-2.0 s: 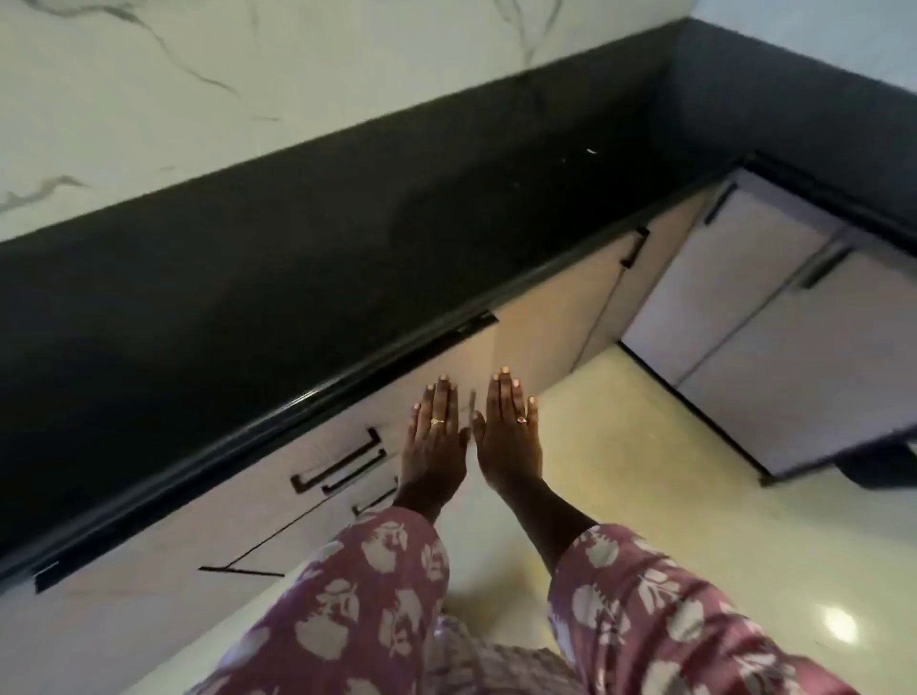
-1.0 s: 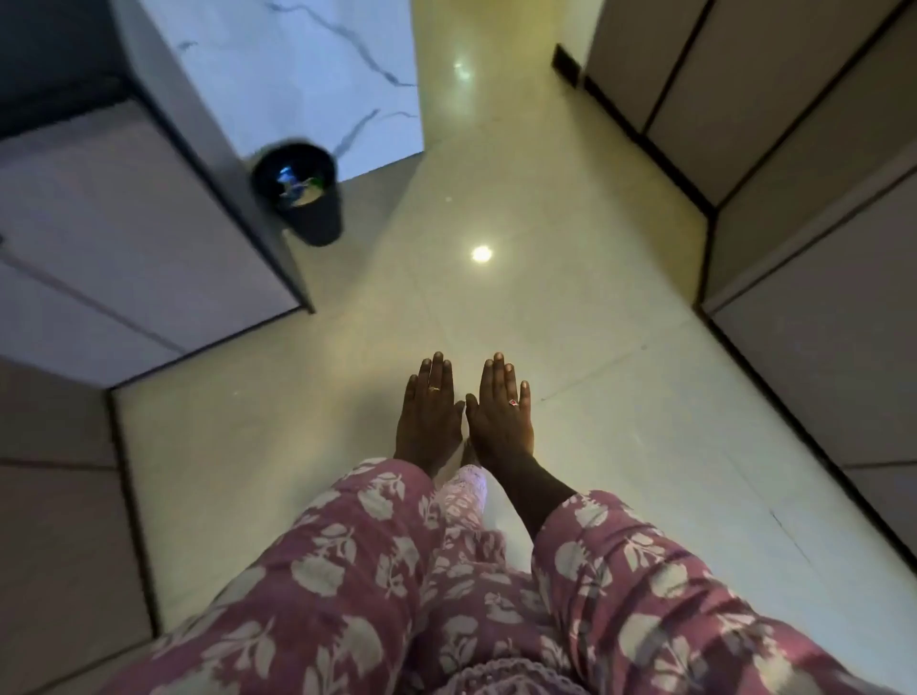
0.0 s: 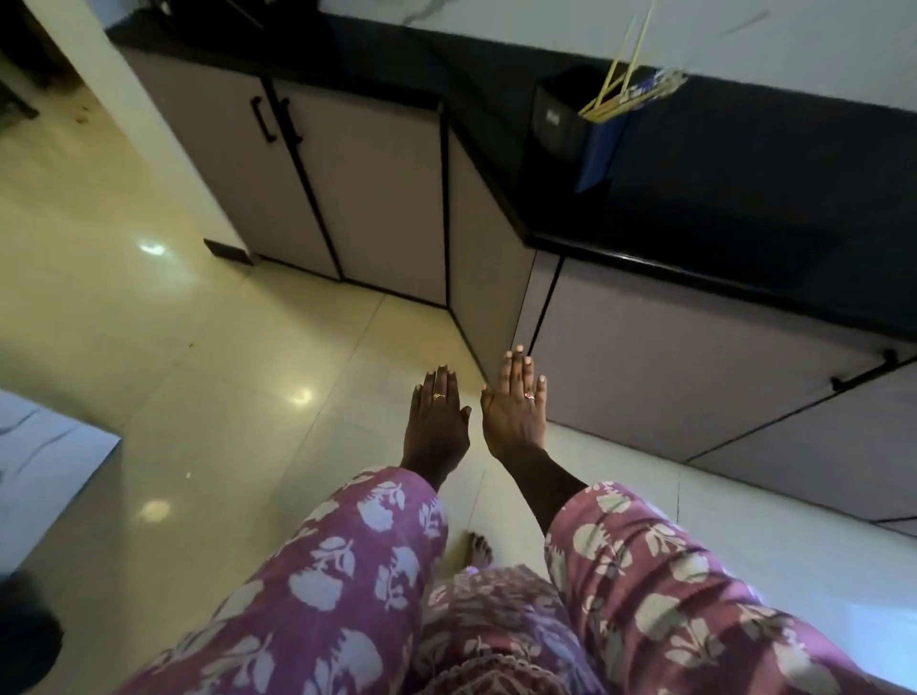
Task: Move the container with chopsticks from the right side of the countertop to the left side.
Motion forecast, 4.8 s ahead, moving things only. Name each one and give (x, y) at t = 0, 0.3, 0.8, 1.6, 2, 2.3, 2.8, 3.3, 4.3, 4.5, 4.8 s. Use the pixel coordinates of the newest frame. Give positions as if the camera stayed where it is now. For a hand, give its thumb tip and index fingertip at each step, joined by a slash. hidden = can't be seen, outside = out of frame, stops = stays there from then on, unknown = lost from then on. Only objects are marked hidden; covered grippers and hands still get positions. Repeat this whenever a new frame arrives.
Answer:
black chopstick container: (573, 140) (573, 140) (571, 157) (530, 194) (445, 311) (397, 482) outside outside hidden hidden hidden
left hand: (464, 403)/(447, 365) (495, 262)/(474, 234) (543, 75)/(518, 78) (496, 151)/(477, 143) (411, 322)/(389, 311) (372, 559)/(344, 545) outside unknown
right hand: (487, 384)/(512, 351) (534, 242)/(563, 217) (600, 107)/(638, 124) (585, 163)/(602, 160) (502, 305)/(496, 306) (457, 494)/(434, 480) outside outside unknown

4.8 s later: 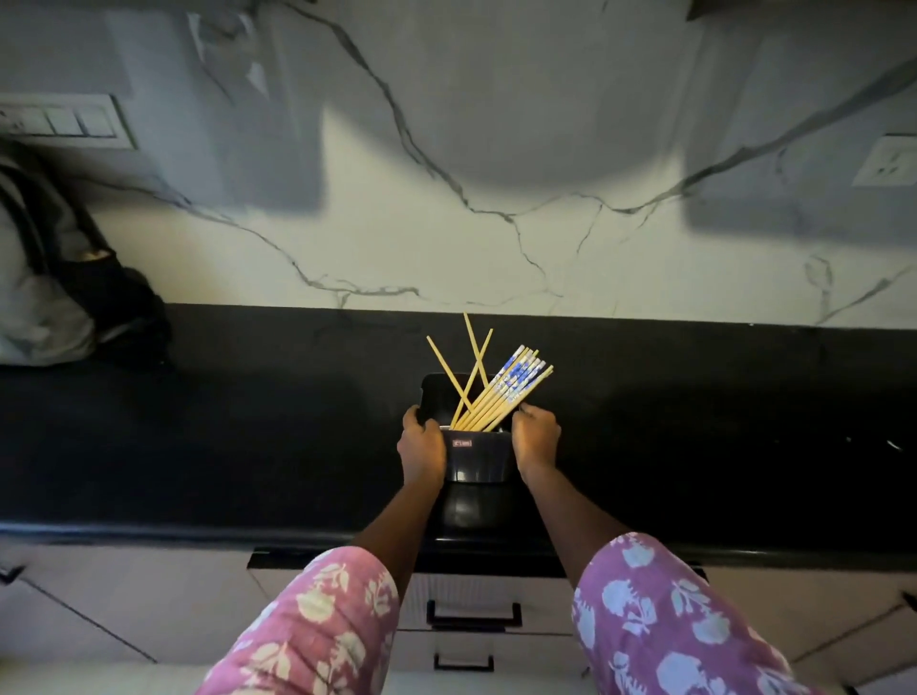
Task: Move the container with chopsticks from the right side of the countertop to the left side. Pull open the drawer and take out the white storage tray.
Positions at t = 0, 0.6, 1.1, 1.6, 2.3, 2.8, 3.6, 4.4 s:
wide drawer with black handle: (476, 595) (476, 595) (470, 595) (475, 603) outside outside outside outside
white slotted storage tray: hidden hidden hidden hidden (480, 674) (480, 674) outside outside
left hand: (427, 421)/(410, 404) (441, 503)/(416, 475) (439, 653)/(464, 634) (459, 653)/(460, 664) outside outside outside outside
right hand: (521, 416)/(500, 413) (496, 485)/(506, 470) (493, 687)/(483, 631) (490, 664)/(481, 675) outside outside outside outside

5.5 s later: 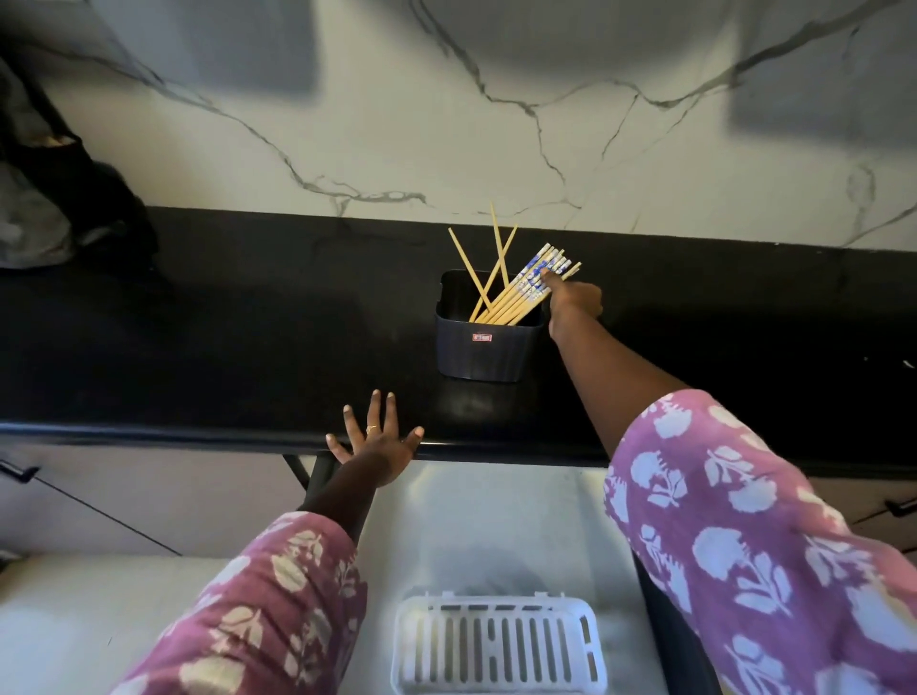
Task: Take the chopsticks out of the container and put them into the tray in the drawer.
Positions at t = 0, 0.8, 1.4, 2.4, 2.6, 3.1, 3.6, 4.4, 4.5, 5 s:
blue-patterned wooden chopstick pair: (533, 289) (561, 269) (568, 260) (569, 270) (547, 290) (513, 272) (516, 310) (527, 490) (520, 528) (503, 622)
left hand: (420, 426)/(390, 395) (419, 421)/(379, 393) (550, 281)/(549, 271) (542, 295)/(553, 280) (537, 310)/(553, 303) (526, 297)/(535, 282) (508, 321)/(529, 319) (487, 504)/(474, 431) (462, 503)/(440, 442) (403, 447)/(382, 407)
right hand: (536, 273)/(552, 288) (587, 227)/(592, 232) (602, 187)/(604, 187) (707, 253)/(744, 243) (665, 297)/(685, 288) (606, 368)/(581, 358) (612, 312)/(622, 302) (559, 509)/(544, 495) (557, 545)/(544, 532) (546, 635)/(521, 623)

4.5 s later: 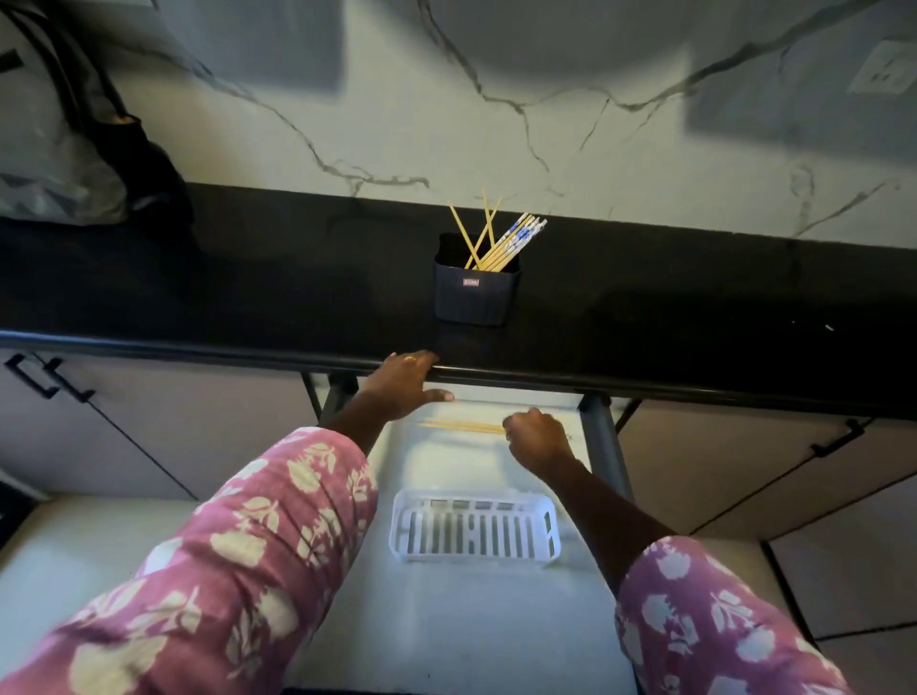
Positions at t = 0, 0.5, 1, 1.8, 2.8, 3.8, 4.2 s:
blue-patterned wooden chopstick pair: (496, 430) (481, 514) (475, 519) (466, 514) stops
blue-patterned wooden chopstick pair: hidden hidden hidden hidden (514, 249) (541, 232) (542, 205)
left hand: (450, 393)/(434, 354) (404, 363)/(389, 335) (410, 359)/(391, 333) (409, 361)/(395, 333) (411, 355)/(406, 336) (412, 356)/(407, 333) (455, 293)/(455, 300)
right hand: (522, 432)/(513, 427) (513, 515)/(495, 511) (503, 512)/(491, 513) (493, 574)/(488, 545) (526, 233)/(540, 243) (564, 201)/(569, 206) (586, 193)/(582, 197)

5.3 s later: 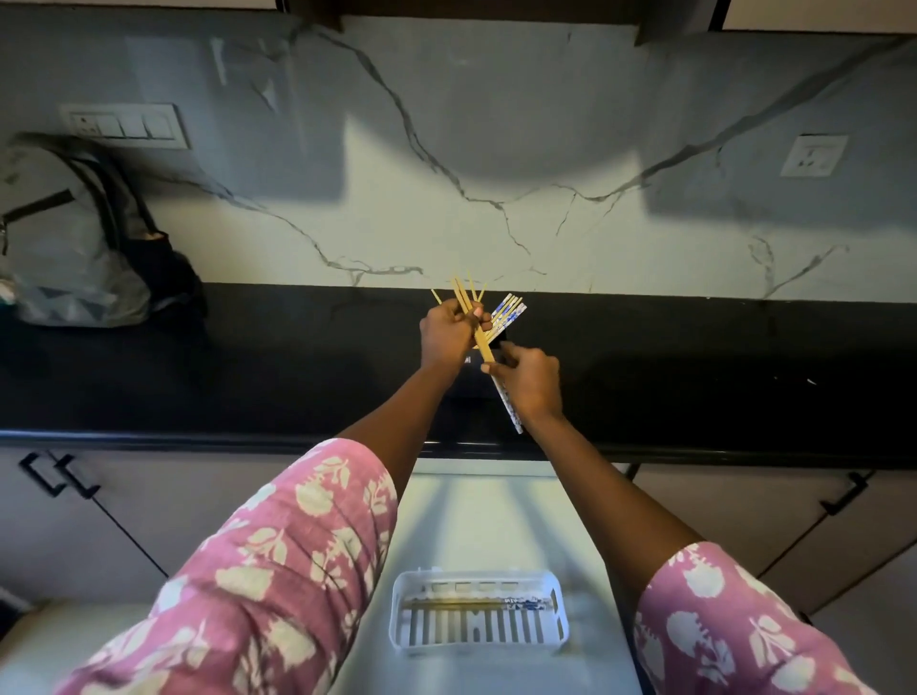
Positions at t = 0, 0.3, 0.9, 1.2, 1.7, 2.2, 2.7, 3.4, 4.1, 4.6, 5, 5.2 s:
blue-patterned wooden chopstick pair: (489, 357) (474, 390) (471, 540) (479, 601) (472, 610) (473, 625) stops
blue-patterned wooden chopstick pair: hidden hidden hidden hidden hidden hidden hidden (498, 326) (501, 328) (512, 294) (490, 315) (489, 332)
left hand: (474, 313)/(483, 313) (465, 358)/(473, 355) (411, 404)/(410, 418) (409, 427)/(390, 413) (423, 430)/(395, 406) (422, 430)/(395, 405) (422, 428)/(396, 405) (423, 428)/(396, 406) (422, 428)/(395, 405) (420, 423)/(395, 405) (447, 301)/(462, 309) (466, 300)/(474, 304)
right hand: (485, 362)/(494, 352) (472, 400)/(473, 401) (474, 536)/(470, 539) (495, 601)/(484, 604) (469, 598)/(474, 603) (497, 674)/(483, 642) (494, 618)/(486, 616) (514, 328)/(519, 319) (519, 306)/(524, 307) (558, 281)/(556, 285) (544, 350)/(531, 349) (528, 370)/(527, 383)

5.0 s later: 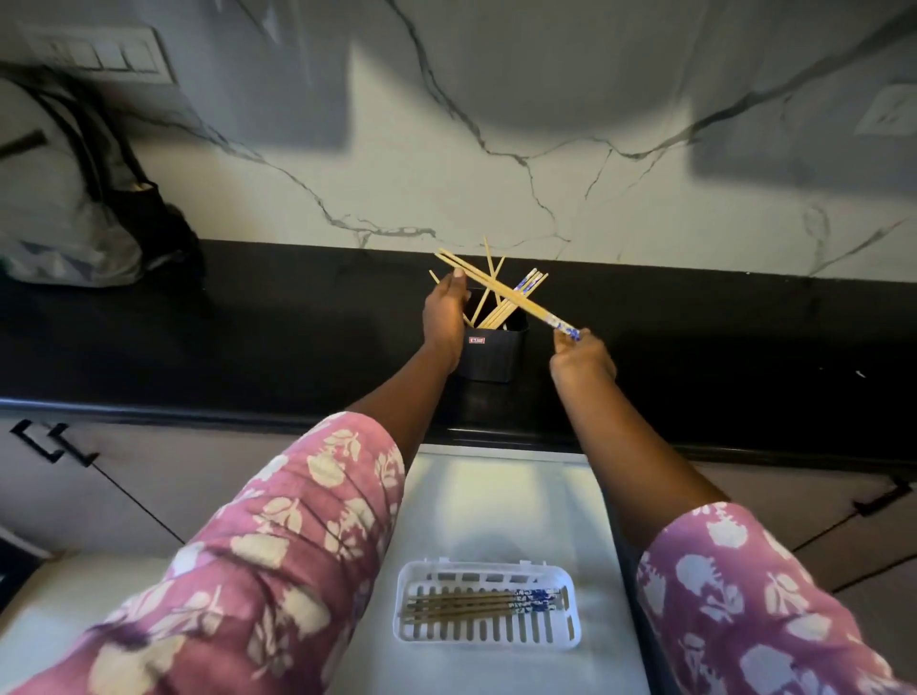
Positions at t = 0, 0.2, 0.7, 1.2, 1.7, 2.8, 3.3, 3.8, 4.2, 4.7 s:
blue-patterned wooden chopstick pair: (513, 297) (511, 316) (507, 353) (481, 409) (477, 550) (481, 613) (481, 634) stops
left hand: (463, 278)/(480, 286) (486, 278)/(496, 283) (480, 307)/(496, 307) (463, 376)/(471, 373) (414, 398)/(406, 403) (430, 411)/(395, 387) stops
right hand: (573, 339)/(559, 338) (554, 363)/(550, 374) (556, 398)/(563, 416) (495, 431)/(493, 422) (488, 551)/(475, 548) (508, 653)/(493, 621) (508, 626)/(496, 620) (526, 400)/(506, 398) (534, 292)/(545, 286) (526, 284)/(533, 287)

